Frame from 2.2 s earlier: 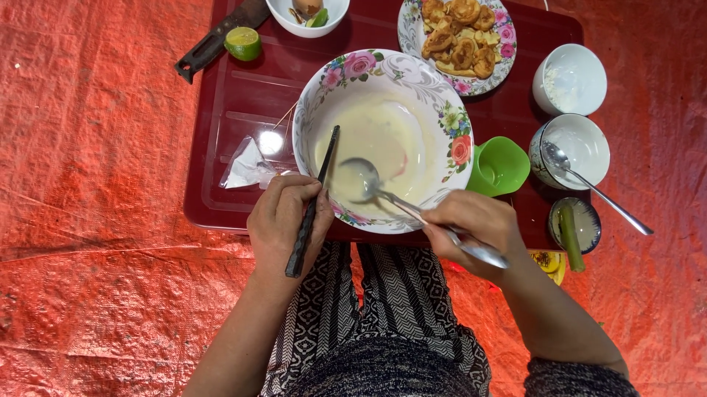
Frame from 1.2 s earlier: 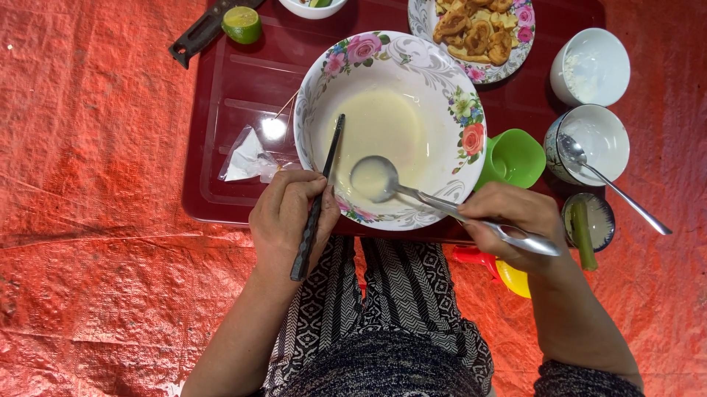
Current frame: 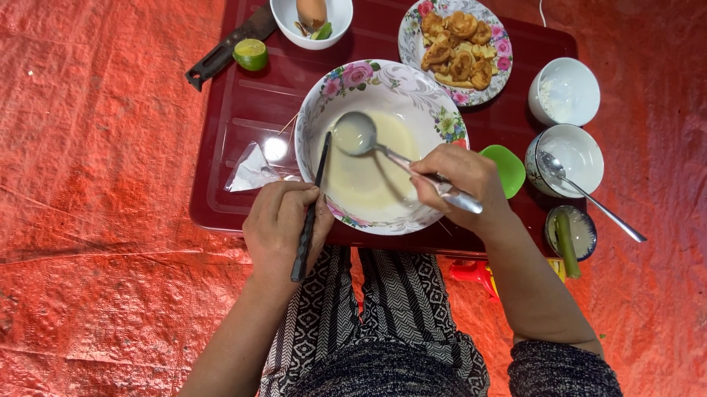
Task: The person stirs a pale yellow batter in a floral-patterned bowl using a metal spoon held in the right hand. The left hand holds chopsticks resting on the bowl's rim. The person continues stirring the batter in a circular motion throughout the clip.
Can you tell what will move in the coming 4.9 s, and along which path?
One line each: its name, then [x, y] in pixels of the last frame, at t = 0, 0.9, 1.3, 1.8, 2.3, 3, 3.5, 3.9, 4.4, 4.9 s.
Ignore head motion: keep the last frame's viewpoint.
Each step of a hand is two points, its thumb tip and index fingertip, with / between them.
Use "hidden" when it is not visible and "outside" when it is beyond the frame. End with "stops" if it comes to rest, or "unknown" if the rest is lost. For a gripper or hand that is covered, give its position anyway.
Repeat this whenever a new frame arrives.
round metal ladle spoon: [405, 164] [400, 154] [457, 197] [421, 145] [409, 183] [401, 177] [419, 143] [450, 186] [432, 142] [459, 208]
left hand: [315, 191]/[315, 196] [312, 195]/[312, 199] [315, 194]/[308, 198] [313, 196]/[315, 197] [320, 197]/[321, 199] [318, 202]/[319, 205] [321, 201]/[322, 204] [321, 202]/[323, 204] [325, 198]/[323, 201] [332, 202]/[320, 202]
right hand: [412, 176]/[414, 172] [410, 165]/[410, 162] [468, 200]/[463, 206] [424, 155]/[425, 156] [417, 193]/[417, 187] [408, 187]/[409, 182] [419, 150]/[425, 148] [456, 190]/[457, 192] [432, 150]/[437, 145] [467, 208]/[465, 215]

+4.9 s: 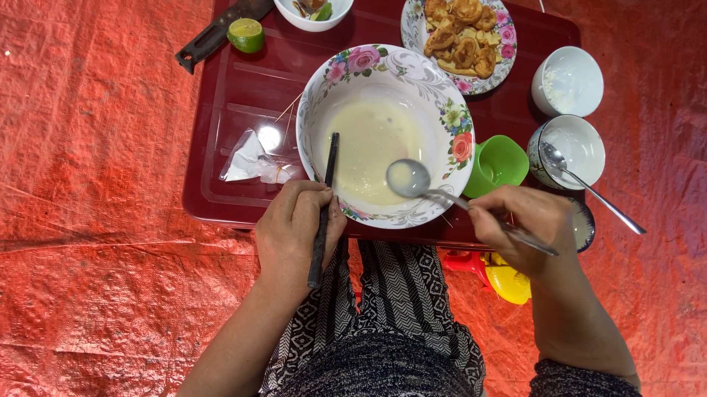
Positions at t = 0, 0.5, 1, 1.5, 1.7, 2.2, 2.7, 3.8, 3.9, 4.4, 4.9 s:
round metal ladle spoon: [467, 206] [445, 166] [427, 168] [422, 214] [413, 152] [448, 224] [451, 180] [453, 179] [463, 193] [435, 160] [424, 199]
right hand: [476, 206]/[473, 213] [448, 174]/[450, 166] [439, 182]/[437, 175] [421, 223]/[418, 224] [418, 168]/[421, 166] [449, 235]/[449, 227] [449, 195]/[458, 189] [457, 188]/[456, 187] [472, 200]/[468, 206] [438, 174]/[442, 166] [428, 208]/[425, 203]

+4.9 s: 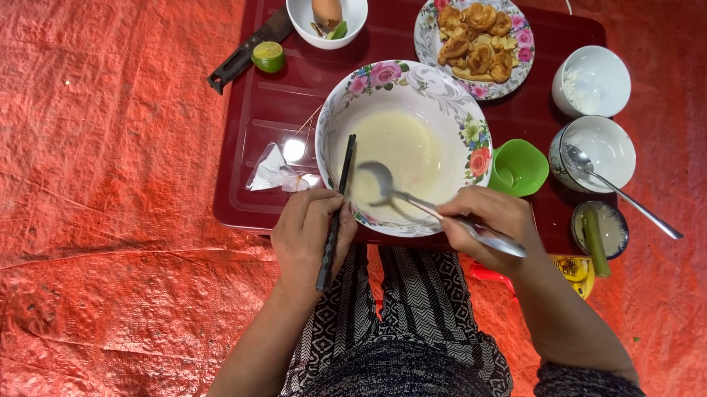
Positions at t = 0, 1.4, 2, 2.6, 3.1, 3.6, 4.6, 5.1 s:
round metal ladle spoon: [437, 211] [464, 184] [465, 211] [442, 150] [477, 216] [458, 159] [472, 168] [418, 172]
right hand: [442, 220]/[439, 214] [465, 193]/[468, 186] [471, 221]/[466, 220] [447, 163]/[444, 156] [483, 217]/[473, 221] [462, 166]/[463, 165] [480, 173]/[479, 174] [426, 182]/[425, 179]

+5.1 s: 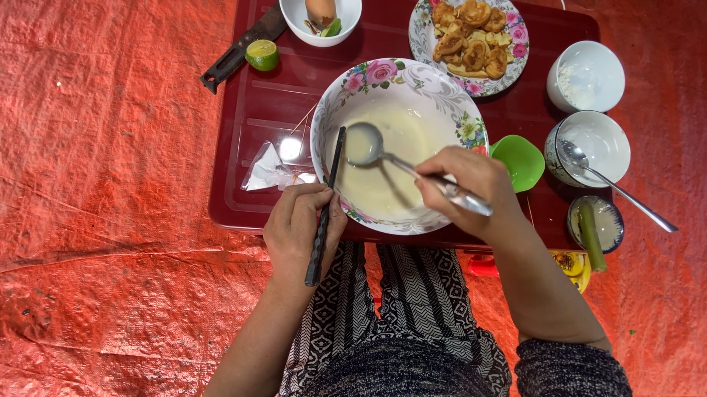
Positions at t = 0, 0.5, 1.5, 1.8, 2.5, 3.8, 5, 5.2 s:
round metal ladle spoon: [415, 171] [481, 170] [481, 196] [420, 177] [438, 215] [417, 155] [493, 169] [490, 145]
right hand: [424, 181]/[422, 178] [482, 169]/[487, 176] [489, 192]/[480, 205] [429, 188]/[424, 186] [443, 222]/[437, 217] [428, 168]/[426, 165] [509, 163]/[499, 162] [506, 139]/[496, 140]

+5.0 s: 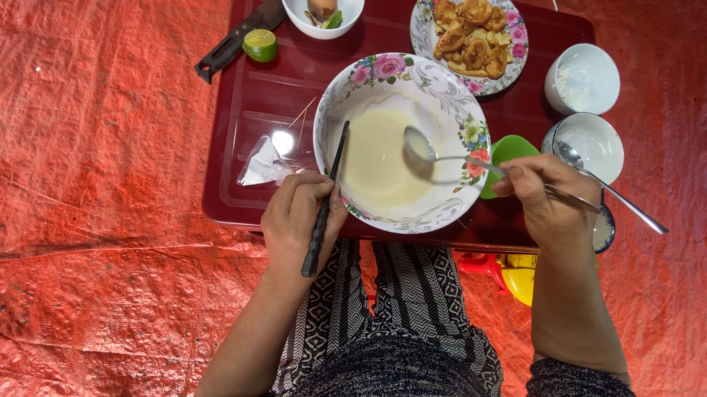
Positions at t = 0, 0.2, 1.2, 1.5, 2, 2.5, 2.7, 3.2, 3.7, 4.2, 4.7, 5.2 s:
round metal ladle spoon: [497, 169] [495, 144] [454, 135] [490, 174] [432, 171] [431, 206] [427, 166] [439, 168] [402, 201] [429, 184] [443, 166] [455, 243]
pair of black chopsticks: [327, 197] [327, 198] [328, 208] [328, 208] [328, 206] [327, 206] [326, 207] [323, 211] [308, 225] [326, 214] stops
left hand: [336, 187]/[326, 191] [335, 188]/[326, 191] [331, 193]/[332, 197] [335, 196]/[328, 200] [330, 194]/[330, 198] [330, 192]/[330, 197] [329, 193]/[329, 199] [326, 196]/[328, 198] [317, 212]/[318, 215] [334, 199]/[326, 204] stops
right hand: [514, 163]/[503, 162] [512, 139]/[501, 140] [455, 147]/[452, 139] [495, 180]/[485, 175] [438, 188]/[434, 180] [441, 225]/[432, 214] [436, 186]/[433, 176] [445, 193]/[435, 186] [415, 217]/[399, 213] [453, 210]/[426, 209] [463, 178]/[443, 187] [458, 264]/[450, 248]

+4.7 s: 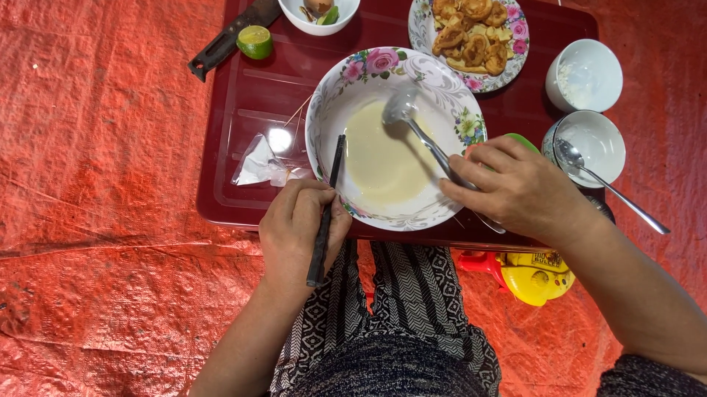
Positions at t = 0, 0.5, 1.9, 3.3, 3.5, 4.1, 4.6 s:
round metal ladle spoon: [444, 162] [456, 239] [478, 218] [466, 161] [482, 209] [449, 168] [435, 168]
right hand: [465, 175]/[444, 184] [459, 261]/[452, 245] [479, 231]/[476, 226] [466, 168]/[463, 165] [486, 218]/[480, 214] [449, 180]/[448, 174] [441, 177]/[437, 173]

